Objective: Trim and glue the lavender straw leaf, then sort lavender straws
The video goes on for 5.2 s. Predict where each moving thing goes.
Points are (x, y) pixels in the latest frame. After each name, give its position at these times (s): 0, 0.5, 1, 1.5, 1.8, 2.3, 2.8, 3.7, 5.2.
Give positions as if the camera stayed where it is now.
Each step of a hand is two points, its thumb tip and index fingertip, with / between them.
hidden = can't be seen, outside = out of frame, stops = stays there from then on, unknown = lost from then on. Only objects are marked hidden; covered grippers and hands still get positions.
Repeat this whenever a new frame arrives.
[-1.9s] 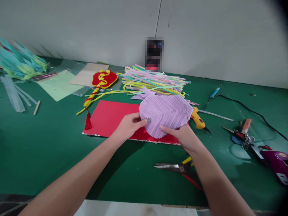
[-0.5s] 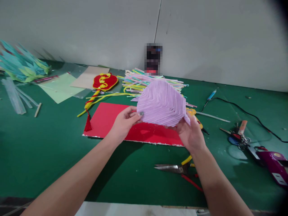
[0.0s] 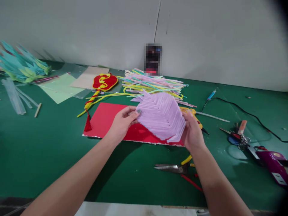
lavender pipe-cleaner leaf: (162, 116) (153, 134) (151, 137) (151, 145) stops
left hand: (141, 112)/(138, 111) (142, 113)/(141, 114) (149, 121)/(146, 121) (153, 125)/(152, 123) stops
right hand: (187, 111)/(173, 110) (167, 124)/(162, 118) (165, 123)/(162, 125) (159, 128)/(158, 127) stops

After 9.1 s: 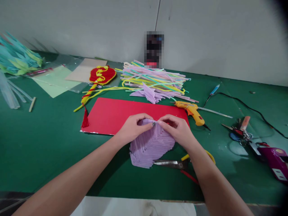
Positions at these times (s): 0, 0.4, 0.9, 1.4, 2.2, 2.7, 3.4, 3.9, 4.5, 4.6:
right hand: (159, 123)/(158, 124) (159, 124)/(158, 124) (160, 123)/(159, 123) (164, 118)/(168, 120) (160, 123)/(159, 123) stops

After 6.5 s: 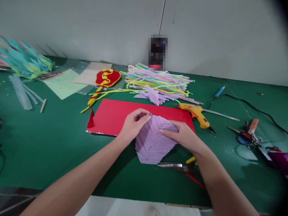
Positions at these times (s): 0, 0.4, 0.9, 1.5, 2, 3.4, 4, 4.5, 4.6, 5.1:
lavender pipe-cleaner leaf: (155, 139) (156, 138) (156, 135) (160, 116) (154, 113) (148, 108) (148, 80) (135, 77) (132, 77) (130, 69)
red and yellow handled scissors: (184, 168) (184, 168) (184, 168) (184, 168) (184, 168) (184, 168) (184, 168) (183, 168) (182, 168) (196, 162)
left hand: (150, 115)/(150, 116) (146, 109)/(154, 114) (149, 112)/(154, 112) (153, 118)/(153, 116) (151, 117)/(151, 113) (146, 108)/(147, 104) (151, 79)/(151, 78) (133, 75)/(134, 72) (130, 75)/(131, 72) (130, 71)/(130, 64)
right hand: (160, 131)/(159, 127) (161, 129)/(159, 124) (163, 128)/(159, 122) (174, 116)/(170, 112) (182, 111)/(178, 109) (185, 99)/(174, 103) (185, 121)/(179, 120) (210, 171)/(194, 153) (211, 173)/(194, 154) (198, 167)/(200, 165)

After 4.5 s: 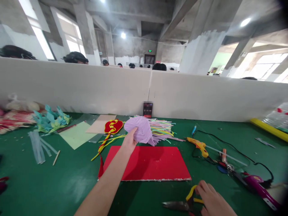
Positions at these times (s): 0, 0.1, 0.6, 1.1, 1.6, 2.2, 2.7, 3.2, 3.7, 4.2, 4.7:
lavender pipe-cleaner leaf: (139, 129) (137, 129) (137, 127) (156, 139) (154, 152) (144, 135) (139, 129) (141, 130) (141, 129) (140, 128) (148, 135)
red and yellow handled scissors: (187, 206) (186, 206) (189, 190) (175, 146) (176, 145) (171, 146) (164, 149) (162, 150) (163, 149) (163, 149) (167, 146)
left hand: (138, 128)/(138, 126) (136, 128)/(137, 126) (137, 128)/(137, 123) (155, 139)/(156, 136) (148, 143)/(150, 141) (142, 132)/(140, 129) (139, 128)/(137, 125) (140, 129)/(139, 125) (139, 127)/(138, 124) (140, 127)/(138, 122) (146, 133)/(146, 131)
right hand: (209, 206)/(193, 190) (211, 208)/(193, 191) (196, 200)/(196, 196) (165, 147)/(168, 147) (166, 148)/(167, 147) (165, 149)/(167, 151) (164, 152)/(157, 161) (163, 152)/(158, 163) (164, 152)/(159, 163) (162, 152)/(160, 163) (164, 151)/(162, 159)

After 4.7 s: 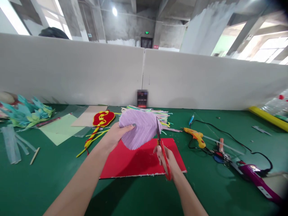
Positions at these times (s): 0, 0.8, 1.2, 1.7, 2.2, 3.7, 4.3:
lavender pipe-cleaner leaf: (139, 128) (142, 130) (144, 135) (137, 144) (134, 147) (133, 148) (137, 152)
red and yellow handled scissors: (160, 141) (162, 141) (153, 145) (152, 148) (151, 149) (150, 150) (164, 142)
left hand: (136, 126)/(136, 123) (135, 125)/(136, 121) (136, 125)/(137, 123) (139, 129)/(140, 130) (138, 131)/(140, 132) (136, 132)/(137, 134) (142, 137)/(145, 136)
right hand: (157, 145)/(156, 153) (161, 145)/(156, 154) (150, 151)/(150, 159) (152, 154)/(148, 163) (151, 156)/(147, 163) (147, 155)/(153, 168) (154, 150)/(155, 150)

